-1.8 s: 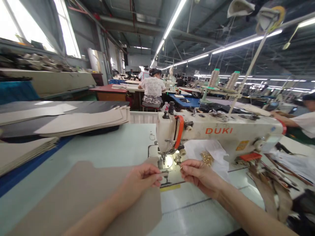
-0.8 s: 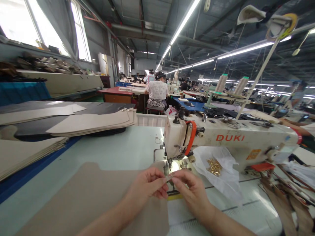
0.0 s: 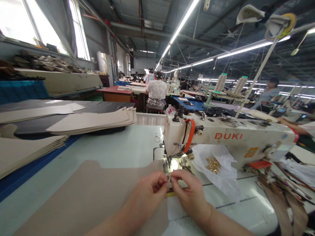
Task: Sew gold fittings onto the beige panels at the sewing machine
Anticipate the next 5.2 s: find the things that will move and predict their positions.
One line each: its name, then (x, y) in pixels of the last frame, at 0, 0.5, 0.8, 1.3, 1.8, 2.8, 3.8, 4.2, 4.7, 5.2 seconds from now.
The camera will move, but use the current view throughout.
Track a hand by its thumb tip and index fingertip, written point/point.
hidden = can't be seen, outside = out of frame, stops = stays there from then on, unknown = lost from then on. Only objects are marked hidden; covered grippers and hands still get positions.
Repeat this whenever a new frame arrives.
beige fabric panel: (101, 205) (101, 205) (101, 205) (101, 205) (101, 205) (101, 205) (101, 205) (101, 213) (103, 219) (103, 219)
small gold ring fitting: (170, 178) (167, 180) (165, 178) (166, 178) (162, 181) (165, 180) (163, 178) (161, 176) hidden hidden
small beige strap tab: (168, 179) (165, 180) (162, 178) (163, 179) (164, 184) (166, 181) (166, 178) (165, 176) (164, 175) (164, 173)
left hand: (168, 184)/(168, 190) (168, 179)/(163, 180) (165, 172)/(162, 177) (170, 179)/(164, 180) (158, 184)/(160, 184) (164, 180)/(161, 179) (158, 179)/(160, 173) (154, 189)/(155, 169) (162, 178)/(163, 183) (162, 178)/(164, 184)
right hand: (174, 179)/(170, 179) (168, 181)/(170, 180) (164, 181)/(168, 178) (166, 179)/(168, 179) (164, 191)/(167, 184) (167, 181)/(169, 182) (171, 178)/(170, 183) (166, 177)/(166, 179) stops

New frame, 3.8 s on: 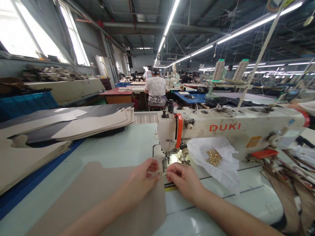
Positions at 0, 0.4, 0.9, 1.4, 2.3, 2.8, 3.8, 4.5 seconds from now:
beige fabric panel: (105, 202) (104, 210) (105, 215) (105, 215) (106, 211) (104, 208) (107, 207) (107, 208)
left hand: (156, 175)/(158, 169) (153, 185)/(154, 166) (159, 175)/(161, 179) (160, 175)/(163, 180) (160, 175)/(163, 180) (161, 174)/(162, 181) (164, 172)/(164, 178) (163, 172)/(164, 178)
right hand: (169, 174)/(167, 179) (165, 173)/(165, 175) (164, 175)/(164, 177) (165, 174)/(166, 178) (168, 193)/(168, 190) (164, 195)/(164, 196) (165, 196)/(163, 195) (165, 188)/(164, 187)

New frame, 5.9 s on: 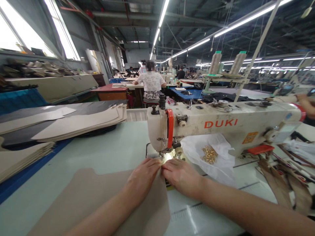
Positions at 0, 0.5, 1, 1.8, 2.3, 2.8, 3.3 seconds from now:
beige fabric panel: (105, 205) (112, 193) (112, 192) (111, 199) (112, 195) stops
left hand: (159, 168)/(165, 168) (160, 162)/(165, 165) (161, 161)/(164, 165) (159, 166)/(164, 165) (160, 165)/(165, 164) (160, 164)/(165, 162) (160, 163)/(164, 160)
right hand: (163, 178)/(164, 177) (165, 171)/(165, 173) (165, 170)/(165, 172) (165, 179)/(164, 177) (165, 176)/(165, 175) stops

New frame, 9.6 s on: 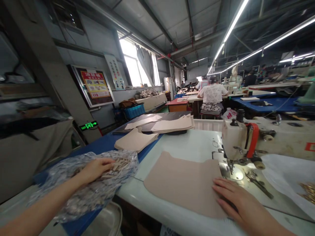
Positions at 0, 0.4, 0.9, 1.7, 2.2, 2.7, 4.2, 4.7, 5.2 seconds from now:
beige fabric panel: (185, 183) (185, 183) (187, 181) (189, 166) stops
small beige strap tab: hidden hidden (199, 165) (216, 164) (216, 164) (221, 166) (225, 170) (220, 167) (222, 175)
small gold ring fitting: hidden hidden hidden hidden (301, 178) (273, 177) (222, 170) (222, 168) (219, 173)
left hand: (116, 165)/(115, 167) (117, 160)/(113, 165) (198, 163)/(194, 164) (217, 164)/(213, 166) (216, 163)/(214, 166) (223, 168)/(221, 168) (224, 170)/(218, 170) (222, 166)/(220, 168) (217, 174)/(217, 175)
right hand: (218, 200)/(211, 188) (219, 200)/(211, 188) (217, 195)/(213, 186) outside/(312, 184) (307, 180)/(305, 184) (284, 183)/(270, 179) (224, 172)/(223, 170) (223, 167)/(224, 170) (221, 182)/(221, 173)

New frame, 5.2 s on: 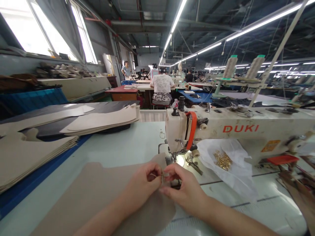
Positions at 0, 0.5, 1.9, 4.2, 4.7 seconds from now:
small beige strap tab: (165, 178) (164, 173) (166, 176) (171, 170) (171, 170)
small gold ring fitting: (162, 177) (162, 176) (164, 177) (168, 173) (167, 173)
left hand: (160, 179)/(160, 180) (160, 179)/(160, 180) (164, 177)/(165, 181) (167, 175)/(170, 178) (166, 175)/(170, 178)
right hand: (164, 189)/(164, 178) (168, 177)/(169, 180) (169, 176)/(165, 179) unknown

